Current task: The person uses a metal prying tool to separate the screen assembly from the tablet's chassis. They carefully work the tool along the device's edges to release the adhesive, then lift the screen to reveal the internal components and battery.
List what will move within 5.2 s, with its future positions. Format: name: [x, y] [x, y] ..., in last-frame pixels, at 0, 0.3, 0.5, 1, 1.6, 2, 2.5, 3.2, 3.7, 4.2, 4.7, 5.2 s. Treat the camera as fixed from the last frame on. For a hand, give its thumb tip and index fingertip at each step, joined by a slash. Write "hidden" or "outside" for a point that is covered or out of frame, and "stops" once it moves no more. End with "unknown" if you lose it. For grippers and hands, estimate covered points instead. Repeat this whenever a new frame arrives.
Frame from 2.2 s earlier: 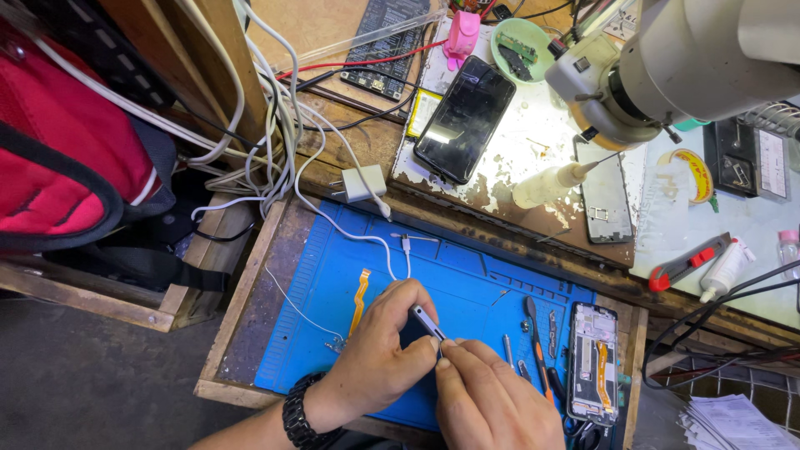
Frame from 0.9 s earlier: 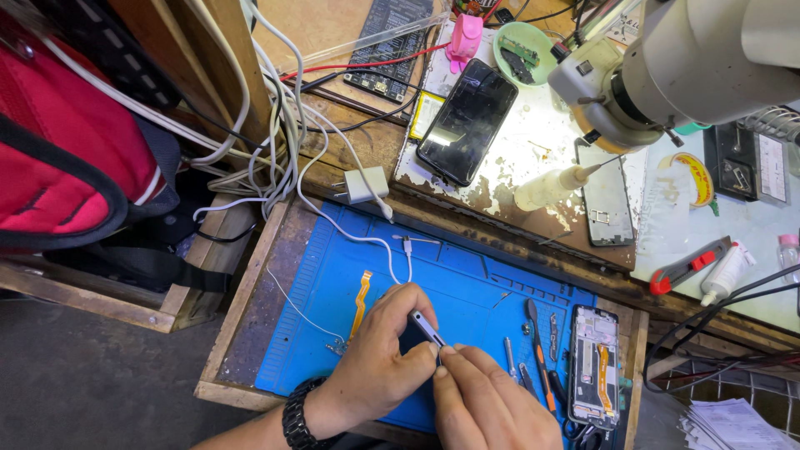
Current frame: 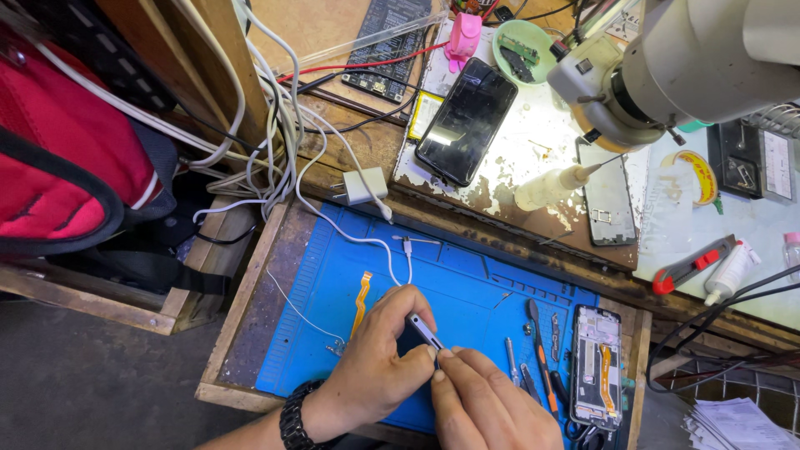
dark grey tablet: [429, 355] [429, 354] [429, 354] [429, 353] [428, 353] [427, 356] [453, 372] [463, 378] [450, 374] [407, 385] [451, 405] [469, 438]
brown-handled metal prying tool: hidden hidden hidden hidden hidden hidden [526, 389] [511, 385] [501, 393] [492, 401] [499, 342] [499, 342]
left hand: [425, 347]/[419, 333] [423, 349]/[419, 332] [423, 349]/[420, 332] [424, 350]/[419, 332] [425, 348]/[420, 331] [424, 353]/[418, 332] [428, 347]/[423, 328] [434, 329]/[438, 305] [411, 312]/[383, 237] [394, 308]/[404, 285] [457, 327]/[463, 308] [497, 358]/[501, 351]
right hand: [442, 387]/[446, 370] [442, 379]/[445, 371] [445, 388]/[446, 368] [443, 381]/[440, 368] [445, 379]/[444, 363] [446, 376]/[443, 366] [486, 380]/[469, 352] [473, 389]/[466, 351] [484, 424]/[487, 370] [467, 419]/[488, 346] [536, 402]/[536, 347] [577, 419]/[545, 352]

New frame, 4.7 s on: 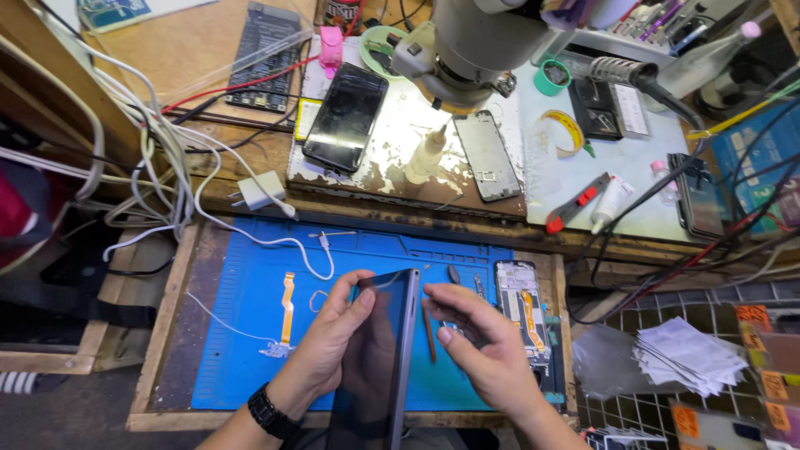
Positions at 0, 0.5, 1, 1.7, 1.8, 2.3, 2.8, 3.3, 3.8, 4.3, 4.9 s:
dark grey tablet: [378, 365] [390, 385] [398, 387] stops
left hand: [367, 294]/[376, 279] [410, 313]/[420, 309] [424, 319]/[425, 309] [431, 320]/[429, 310] [432, 321]/[429, 310] [432, 322]/[428, 312] stops
right hand: [442, 338]/[436, 292] [465, 336]/[440, 292] [481, 346]/[461, 316] [482, 350]/[481, 328] [481, 351]/[481, 329] [483, 353]/[487, 336] [480, 359]/[486, 339] [482, 348]/[491, 339] [472, 354]/[486, 341] [473, 366]/[483, 340] [481, 348]/[490, 341]

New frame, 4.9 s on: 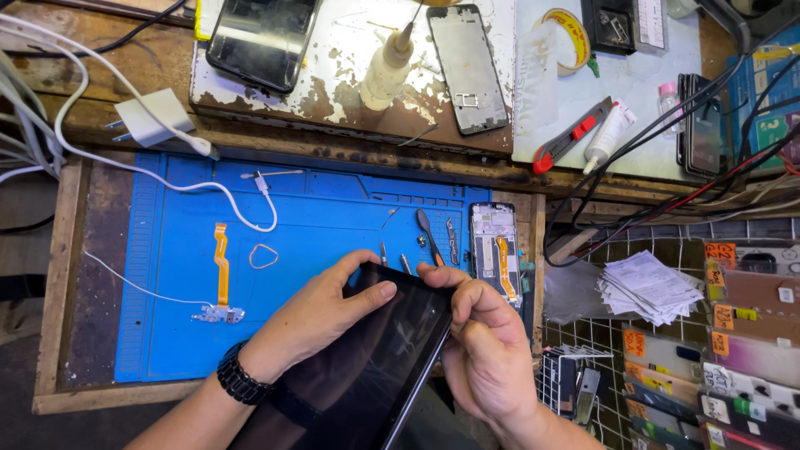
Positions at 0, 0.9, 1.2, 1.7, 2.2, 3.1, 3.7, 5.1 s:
dark grey tablet: [352, 369] [357, 362] [345, 349] [345, 339] [278, 401] [238, 412] [351, 380] [384, 326]
left hand: [390, 288]/[385, 269] [387, 280]/[390, 263] [363, 254]/[361, 231] [333, 258]/[276, 177] outside/[203, 325] outside/[113, 417] [368, 344]/[408, 315] [431, 356]/[368, 169]
right hand: [451, 322]/[462, 319] [457, 321]/[440, 264] [422, 381]/[411, 279] [399, 403]/[399, 308] [374, 414]/[366, 391] [395, 325]/[403, 277] [433, 329]/[439, 288] [460, 379]/[419, 294]

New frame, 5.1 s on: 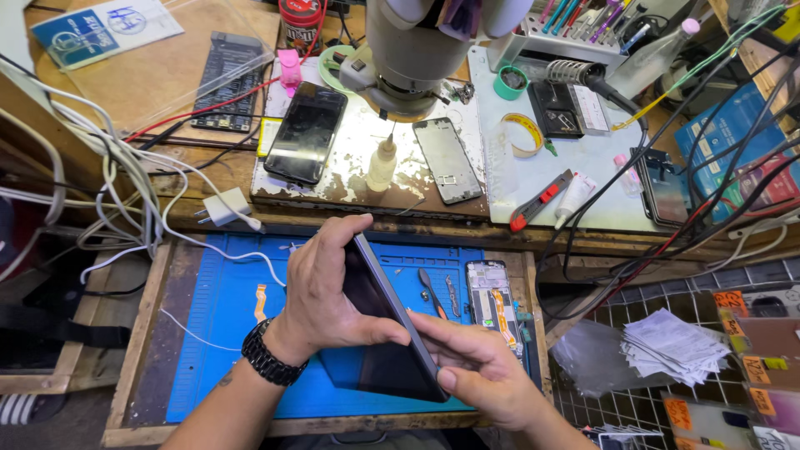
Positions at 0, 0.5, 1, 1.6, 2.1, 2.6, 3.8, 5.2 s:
dark grey tablet: [381, 328] [390, 328] [383, 320] [395, 332] [363, 357] [359, 354] [370, 365] [383, 381]
left hand: [413, 342]/[363, 216] [432, 325]/[403, 227] [420, 307]/[383, 217] [373, 264]/[366, 223] [280, 280]/[301, 274] [282, 286]/[294, 282] [319, 289]/[317, 297] [347, 294]/[343, 300]
right hand: [444, 374]/[414, 317] [460, 380]/[428, 315] [459, 380]/[429, 316] [482, 335]/[475, 292] [449, 397]/[407, 363] [440, 432]/[407, 372] outside/[415, 388] outside/[417, 430]

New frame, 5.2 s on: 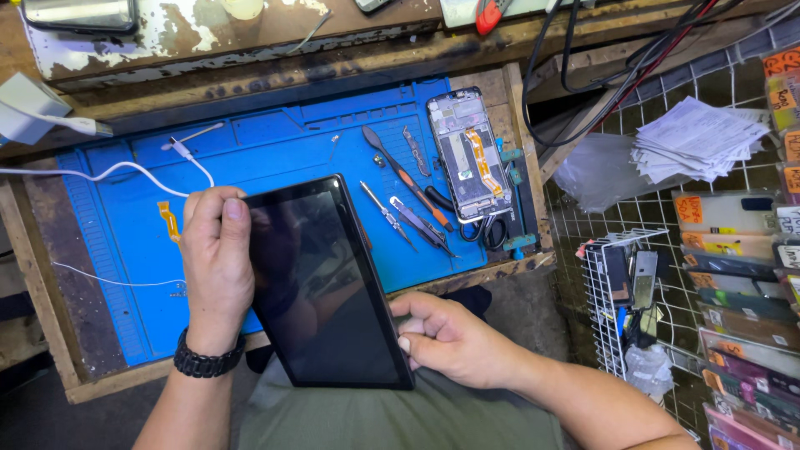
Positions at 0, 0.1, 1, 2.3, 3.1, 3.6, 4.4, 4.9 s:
dark grey tablet: [322, 288] [323, 288] [318, 274] [333, 308] [333, 290] [323, 274] [324, 288] [324, 295]
left hand: [236, 197]/[245, 201] [238, 198]/[246, 202] [248, 249]/[222, 202] [265, 330]/[233, 323] [282, 322]/[257, 306] [150, 273]/[208, 270] [150, 294]/[225, 286] [136, 316]/[226, 291]
right hand: [401, 342]/[378, 322] [399, 337]/[377, 320] [391, 275]/[380, 218] [411, 306]/[408, 295] [438, 278]/[427, 243] [443, 254]/[435, 227] [446, 270]/[416, 252] [428, 283]/[413, 260]

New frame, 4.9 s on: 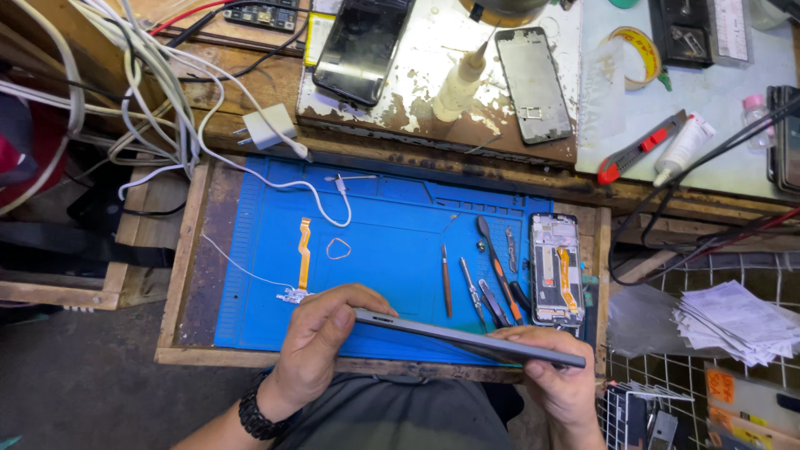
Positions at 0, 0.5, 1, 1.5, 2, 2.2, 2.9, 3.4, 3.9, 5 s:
dark grey tablet: [452, 341] [496, 403] outside outside outside outside [445, 381] [414, 334] [421, 325] [427, 316]
left hand: [346, 308]/[388, 311] [435, 360]/[477, 375] outside outside [618, 436]/[580, 432] outside/[614, 449] [524, 301]/[478, 295] [469, 244]/[428, 252] [478, 243]/[434, 255] [479, 231]/[435, 248]
right hand: [529, 362]/[515, 338] [604, 433]/[576, 391] outside/[666, 448] outside outside outside outside/[448, 405] [486, 293]/[475, 235] [491, 275]/[477, 242] [487, 266]/[475, 239]

